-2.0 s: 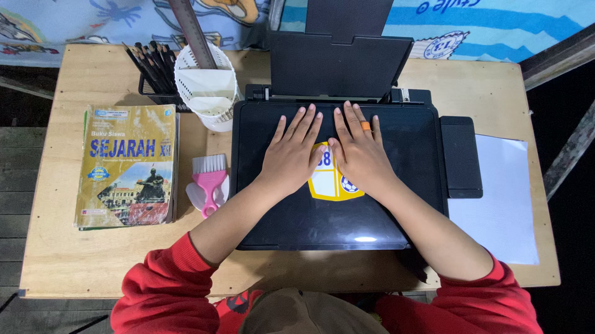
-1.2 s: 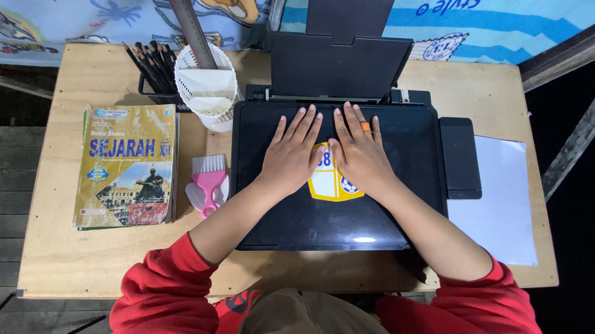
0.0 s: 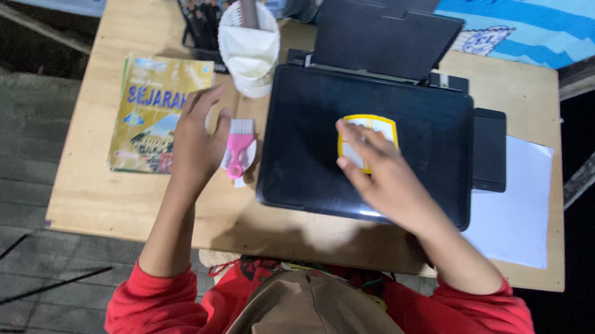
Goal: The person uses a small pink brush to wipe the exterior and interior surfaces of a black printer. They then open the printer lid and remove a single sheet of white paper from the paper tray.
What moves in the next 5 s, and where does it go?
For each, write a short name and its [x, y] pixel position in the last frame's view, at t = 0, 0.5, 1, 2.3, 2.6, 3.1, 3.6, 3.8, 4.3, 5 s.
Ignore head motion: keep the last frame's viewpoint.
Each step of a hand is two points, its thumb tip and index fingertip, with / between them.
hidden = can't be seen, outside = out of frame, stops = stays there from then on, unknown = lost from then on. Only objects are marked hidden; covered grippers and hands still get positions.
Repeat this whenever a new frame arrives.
small pink brush with white bristles: [240, 145] [240, 145] [236, 141] [268, 145] [333, 114] [314, 118] [308, 110] [310, 91] [311, 103] [320, 128]
left hand: [225, 111]/[222, 87] [210, 161]/[206, 142] [226, 147]/[216, 134] [260, 175]/[252, 138] [288, 126]/[287, 97] [288, 117]/[270, 86] [280, 117]/[270, 78] [281, 114]/[274, 78] [277, 103]/[270, 70] [290, 114]/[286, 76]
right hand: [342, 165]/[341, 122] [216, 200]/[205, 157] [214, 194]/[217, 157] [276, 210]/[268, 190] [356, 137]/[355, 116] [316, 123]/[312, 105] [318, 107]/[309, 101] [320, 84]/[312, 79] [330, 119]/[309, 110] [344, 134]/[325, 125]

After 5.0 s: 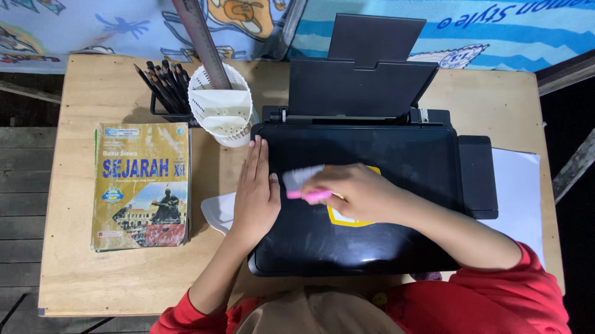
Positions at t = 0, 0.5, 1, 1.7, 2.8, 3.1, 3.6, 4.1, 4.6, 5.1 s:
small pink brush with white bristles: [305, 188] [316, 179] [330, 156] [342, 190] [375, 169] [391, 153] [376, 170] [377, 166] [413, 144] [408, 138]
left hand: [272, 177]/[262, 141] [274, 176]/[264, 140] [273, 177]/[269, 145] [295, 180]/[291, 151] [314, 184]/[313, 153] stops
right hand: [329, 198]/[308, 194] [333, 189]/[317, 183] [349, 174]/[328, 166] [372, 199]/[348, 195] [389, 188]/[376, 177] [401, 175]/[393, 163] [393, 195]/[378, 183] [385, 184]/[373, 176] [426, 158]/[421, 144] [417, 147]/[410, 136]

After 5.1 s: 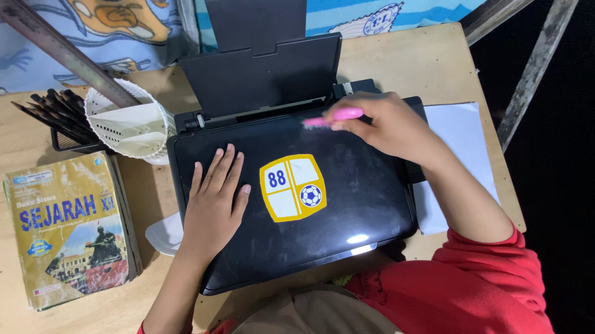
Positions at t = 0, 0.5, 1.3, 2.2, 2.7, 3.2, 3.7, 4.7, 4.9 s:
small pink brush with white bristles: [327, 119] [337, 116] [368, 109] [385, 99] [381, 94] [381, 115] [366, 154] [369, 177] [382, 197]
right hand: [339, 127]/[329, 117] [345, 124]/[338, 116] [378, 119]/[374, 111] [395, 110]/[389, 100] [390, 106]/[381, 96] [389, 127]/[380, 121] [375, 173]/[366, 163] [383, 187]/[372, 183] [402, 203]/[392, 195]

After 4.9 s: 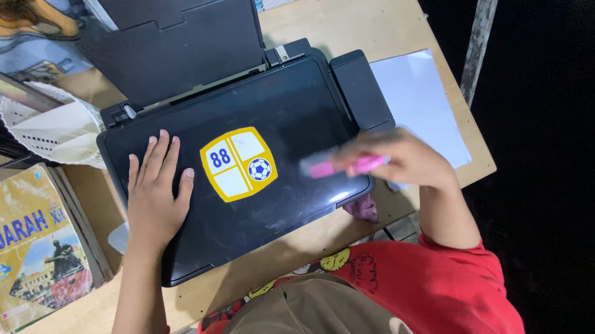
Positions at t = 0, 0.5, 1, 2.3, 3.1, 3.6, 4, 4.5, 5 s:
small pink brush with white bristles: [333, 166] [332, 159] [335, 149] [329, 85] [353, 174] [340, 190] [350, 194] [369, 192] [358, 203]
right hand: [354, 170]/[342, 163] [351, 168]/[346, 167] [352, 156]/[345, 151] [340, 103]/[331, 91] [369, 181]/[354, 175] [352, 193]/[338, 187] [364, 200]/[350, 196] [380, 199]/[364, 195] [375, 209]/[364, 203]

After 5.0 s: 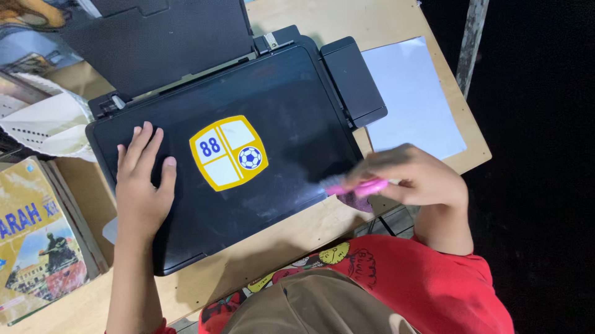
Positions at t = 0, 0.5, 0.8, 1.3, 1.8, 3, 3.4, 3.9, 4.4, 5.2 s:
small pink brush with white bristles: [348, 187] [325, 198] [299, 182] [289, 184] [396, 166] [417, 181] [419, 153] [408, 167] [389, 190] [418, 171]
dark purple cloth: [357, 199] [357, 199] [357, 199] [357, 199] [357, 199] [386, 193] [380, 179] [373, 164] [363, 175] [371, 202]
left hand: [170, 161]/[161, 132] [121, 178]/[117, 154] [129, 226]/[106, 197] [155, 232]/[132, 204] [293, 242]/[299, 225] [398, 196]/[397, 183] [389, 176]/[393, 166] [369, 204]/[374, 190] [349, 218]/[351, 209] [358, 227]/[368, 209]
right hand: [365, 193]/[354, 187] [341, 200]/[331, 197] [318, 191]/[301, 185] [302, 192]/[286, 189] [395, 165]/[386, 159] [419, 189]/[415, 174] [431, 148]/[429, 138] [408, 174]/[402, 163] [389, 198]/[387, 187] [410, 180]/[405, 169]

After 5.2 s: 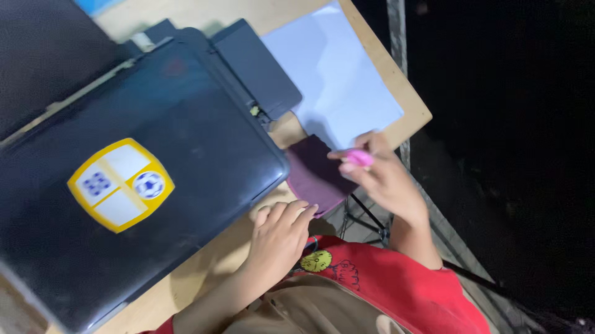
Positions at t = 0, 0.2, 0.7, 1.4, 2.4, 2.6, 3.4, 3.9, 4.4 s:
small pink brush with white bristles: [351, 158] [313, 159] [222, 188] [179, 236] [109, 177] [121, 190] [112, 243] [150, 268] [163, 240]
left hand: [305, 227]/[312, 207] [265, 252]/[274, 227] [51, 279]/[26, 261] [38, 278]/[0, 258] [44, 278]/outside [46, 277]/outside stops
right hand: [344, 170]/[338, 158] [316, 172]/[311, 148] [239, 204]/[217, 199] [201, 241]/[176, 240] [140, 188]/[97, 191] [147, 206]/[114, 204] [137, 244]/[107, 249] [166, 271]/[139, 274] [183, 249]/[161, 244]

